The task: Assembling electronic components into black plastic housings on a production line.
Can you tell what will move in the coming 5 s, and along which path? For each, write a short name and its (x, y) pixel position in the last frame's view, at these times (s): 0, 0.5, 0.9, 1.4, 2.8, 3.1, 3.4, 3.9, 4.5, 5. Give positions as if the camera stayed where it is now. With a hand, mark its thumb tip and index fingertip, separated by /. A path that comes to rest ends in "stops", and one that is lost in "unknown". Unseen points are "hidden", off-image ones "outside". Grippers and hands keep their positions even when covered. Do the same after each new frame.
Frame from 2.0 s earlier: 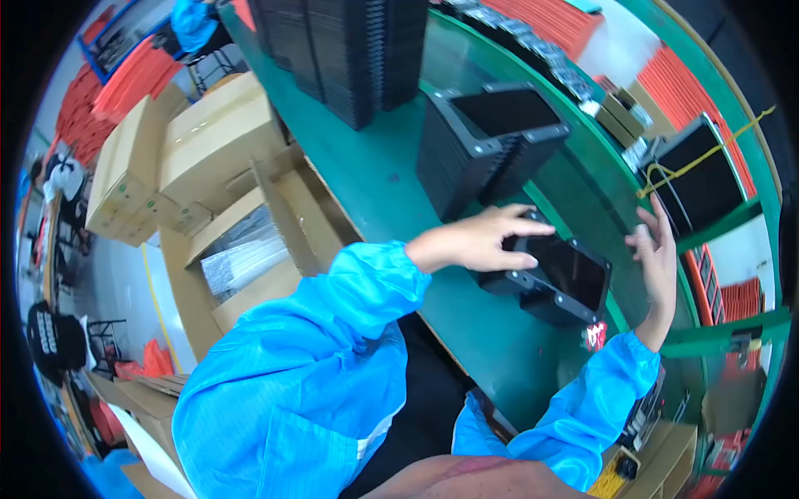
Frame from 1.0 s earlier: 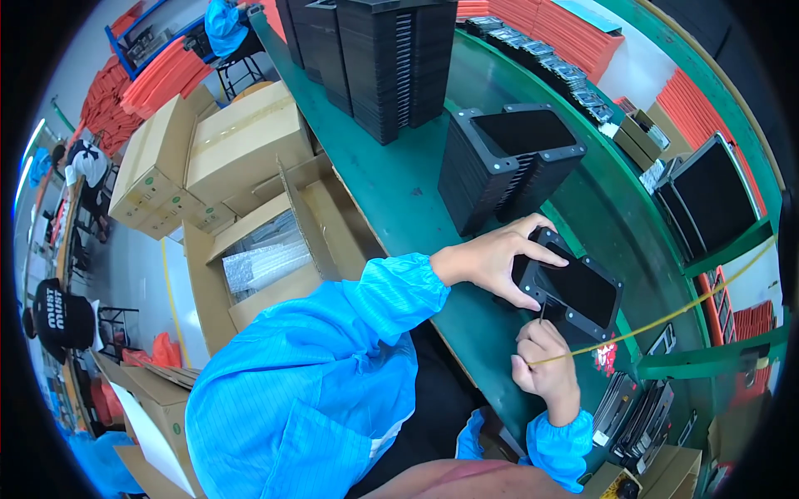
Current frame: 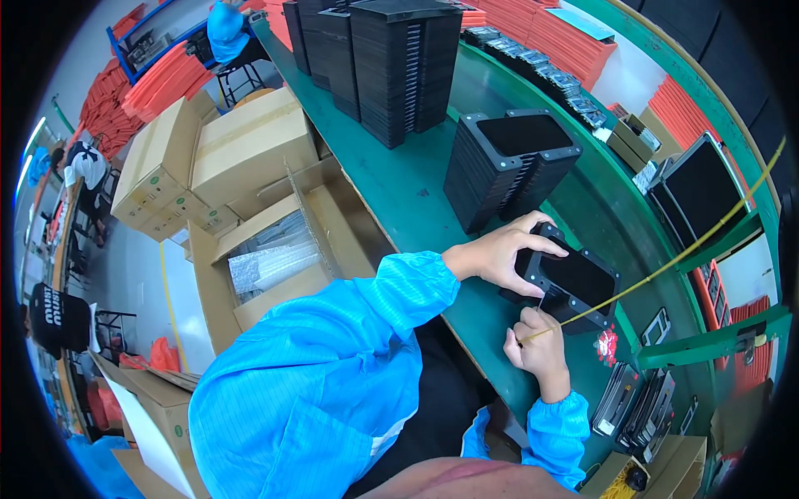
thin tool on yellow cord: (539, 307) (641, 300) (703, 314) (713, 297) hidden hidden hidden hidden hidden hidden
black tray with phone screen: (572, 274) (580, 247) (511, 122) (523, 130) stops
silver phone frame: (655, 329) (655, 329) (655, 329) (655, 329) (617, 264) (551, 276) (559, 279) stops
phone screen panel: hidden hidden hidden hidden hidden hidden hidden (617, 405) (596, 330) (568, 336)
left hand: (534, 296)/(563, 256) (562, 283)/(589, 243) (497, 161)/(484, 118) (500, 163)/(491, 125) (514, 298)/(520, 241) (534, 297)/(550, 253) (545, 302)/(556, 263) (550, 338)/(571, 328) (560, 333)/(576, 301) (550, 304)/(567, 338)
right hand: (506, 334)/(525, 340) (653, 278)/(627, 320) (713, 309)/(684, 335) (720, 297)/(696, 326) (639, 274)/(640, 277) (584, 283)/(595, 287) (583, 291)/(593, 298) (626, 387)/(633, 398) (631, 343)/(637, 320) (605, 339)/(605, 318)

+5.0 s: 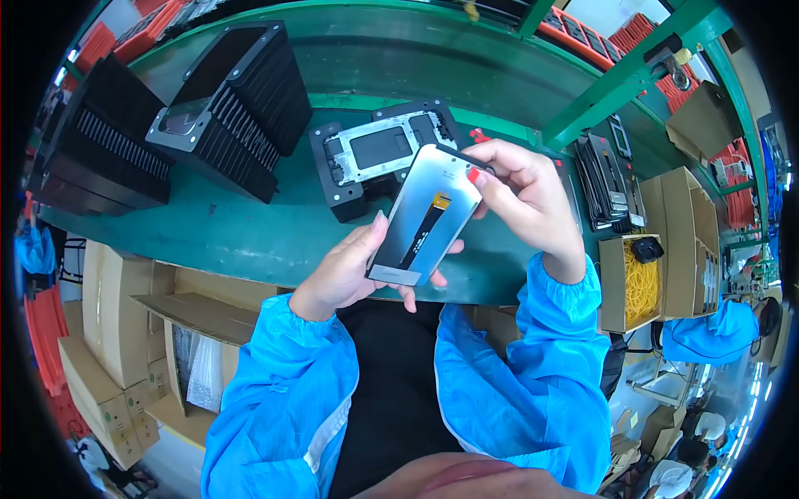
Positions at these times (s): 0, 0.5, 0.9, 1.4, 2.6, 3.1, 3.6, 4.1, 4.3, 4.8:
thin tool on yellow cord: hidden hidden hidden hidden hidden (329, 28) (329, 28) (394, 222) (404, 193) (452, 153)
black plastic tray: (381, 150) (381, 150) (381, 150) (381, 150) (381, 150) (381, 150) (381, 150) (381, 147) (390, 146) (201, 72)
phone screen panel: (427, 215) (439, 252) (383, 165) (366, 126) (399, 140) (393, 138) (395, 149) (383, 143) (391, 142) (203, 66)
left hand: (377, 203)/(437, 207) (403, 234)/(440, 254) (320, 169)/(395, 159) (350, 160)/(334, 103) (386, 176)/(378, 92) (339, 183)/(333, 124) (345, 185)/(340, 141) (352, 205)/(350, 145) (358, 199)/(358, 142) (217, 116)/(181, 81)
right hand: (473, 182)/(452, 160) (514, 125)/(515, 120) (460, 170)/(438, 117) (462, 104)/(445, 103) (441, 142)/(436, 101) (445, 142)/(441, 96) (449, 39)/(444, 27) (379, 237)/(399, 227) (376, 235)/(394, 231) (457, 159)/(450, 193)

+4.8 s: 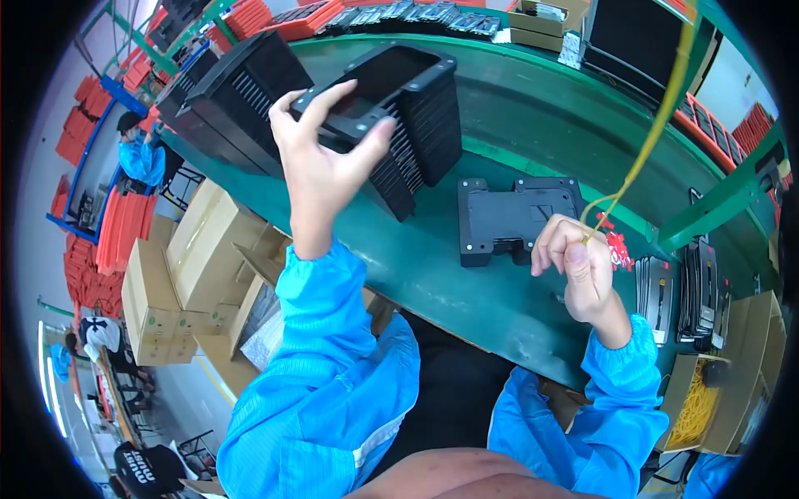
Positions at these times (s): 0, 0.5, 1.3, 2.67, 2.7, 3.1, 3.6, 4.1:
thin tool on yellow cord: (577, 237) (569, 167) stops
black plastic tray: (519, 212) (519, 212) (526, 226) (535, 221) (532, 227) (531, 236) (530, 233) (530, 239)
stack of black plastic trays: (517, 227) (517, 227) (527, 229) (533, 232) (531, 230) (531, 236) stops
left hand: (381, 135)/(353, 92) (483, 136)/(500, 133) (484, 153)/(497, 187) (498, 153)/(511, 180) (500, 157)/(510, 186) (488, 161)/(504, 202) (488, 159)/(500, 199) (498, 174)/(504, 205)
right hand: (580, 244)/(565, 271) (595, 181)/(589, 169) (587, 186)/(570, 206) (588, 185)/(566, 178) (588, 188)/(566, 181) (590, 191)/(561, 199) (586, 184)/(559, 200) (580, 205)/(557, 206)

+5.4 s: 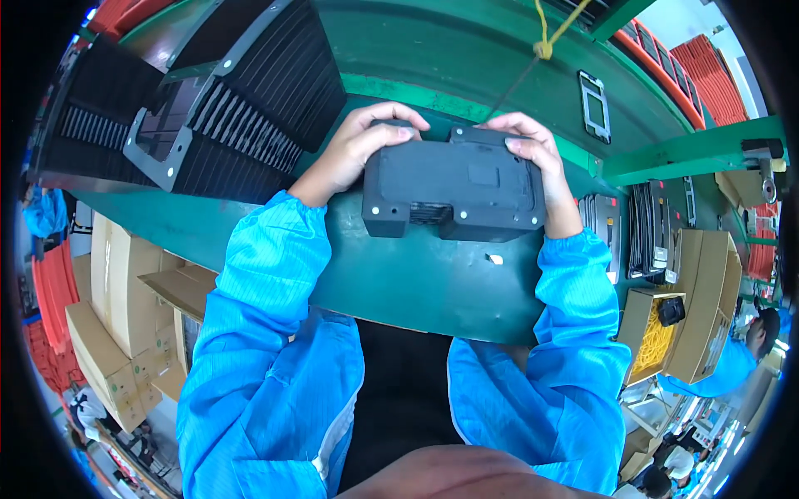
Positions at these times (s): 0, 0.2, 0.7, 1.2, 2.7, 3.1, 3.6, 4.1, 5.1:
black plastic tray: (453, 178) (447, 193) (454, 184) (454, 193) (455, 173) stops
silver phone frame: (594, 106) (594, 106) (594, 106) (594, 106) (477, 160) (424, 185) (442, 191) (494, 232) (494, 232)
phone screen panel: hidden hidden hidden hidden hidden hidden hidden (598, 231) (474, 294)
left hand: (409, 131)/(424, 134) (408, 143)/(421, 144) (403, 140)/(414, 144) (405, 148)/(413, 150) (391, 94)/(426, 109) (414, 136)/(432, 114) (426, 149)/(431, 103) (394, 128)/(395, 91) (472, 314)/(484, 239)
right hand: (512, 144)/(484, 123) (509, 161)/(480, 135) (506, 149)/(479, 131) (507, 158)/(481, 144) (525, 148)/(533, 142) (482, 183)/(499, 172) (488, 189)/(503, 171) (583, 257)/(593, 243) (488, 343)/(495, 318)

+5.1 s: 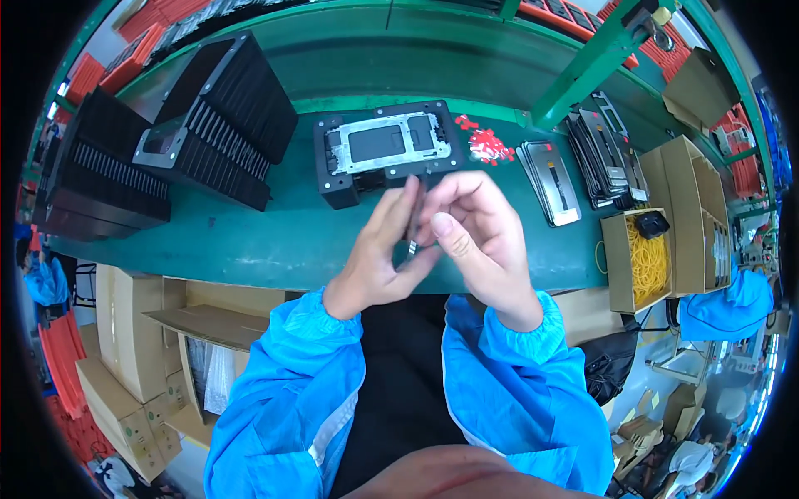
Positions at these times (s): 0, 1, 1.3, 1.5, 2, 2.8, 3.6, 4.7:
thin tool on yellow cord: (390, 12) (390, 12) (390, 12) (390, 12) (390, 12) (390, 12) (390, 12) (377, 159)
phone screen panel: (415, 218) (359, 201) (374, 182) (374, 165) (392, 126) (394, 138) (385, 143) (366, 142)
left hand: (434, 258)/(413, 176) (345, 204)/(387, 170) (322, 185)/(386, 163) (321, 174)/(383, 153) (383, 155)/(371, 88) (391, 170)/(377, 92) (340, 173)/(340, 125) (346, 167)/(349, 123)
right hand: (426, 239)/(428, 220) (497, 137)/(505, 128) (443, 158)/(431, 136) (416, 243)/(384, 231) (466, 99)/(453, 89) (435, 133)/(439, 100) (437, 134)/(445, 97) (355, 159)/(394, 189)

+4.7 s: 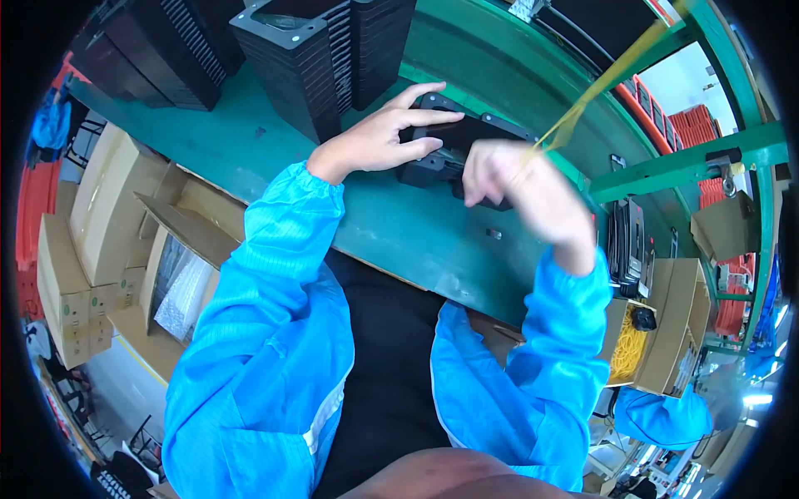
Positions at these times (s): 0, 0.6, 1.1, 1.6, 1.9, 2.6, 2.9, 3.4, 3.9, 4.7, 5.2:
thin tool on yellow cord: (506, 165) (477, 195) (619, 156) (576, 90) stops
black plastic tray: (464, 143) (476, 147) (403, 3) outside outside outside outside stops
phone screen panel: (464, 137) (479, 145) outside outside outside outside outside stops
silver phone frame: hidden hidden hidden (624, 159) (614, 158) (554, 120) (532, 113) (483, 148) (517, 155) stops
phone screen panel: (586, 248) (586, 248) (586, 248) (586, 248) (586, 248) (586, 248) (586, 248) (586, 248) (586, 248) (525, 202) (503, 191)
left hand: (435, 149)/(458, 112) (436, 174)/(464, 123) (406, 55)/outside (297, 29)/outside (306, 29)/outside (312, 29)/outside (335, 111)/(269, 78) (438, 182)/(438, 146) (446, 191)/(459, 157) (516, 241)/(531, 195) (504, 223)/(519, 228)
right hand: (489, 153)/(493, 196) (456, 186)/(461, 212) (611, 128)/(586, 178) (594, 70)/(589, 73) (596, 132)/(618, 150) (567, 122)/(576, 126) (551, 128)/(556, 134) (499, 161)/(509, 155) (591, 193)/(598, 190) (577, 194)/(570, 163) (573, 176)/(572, 160)

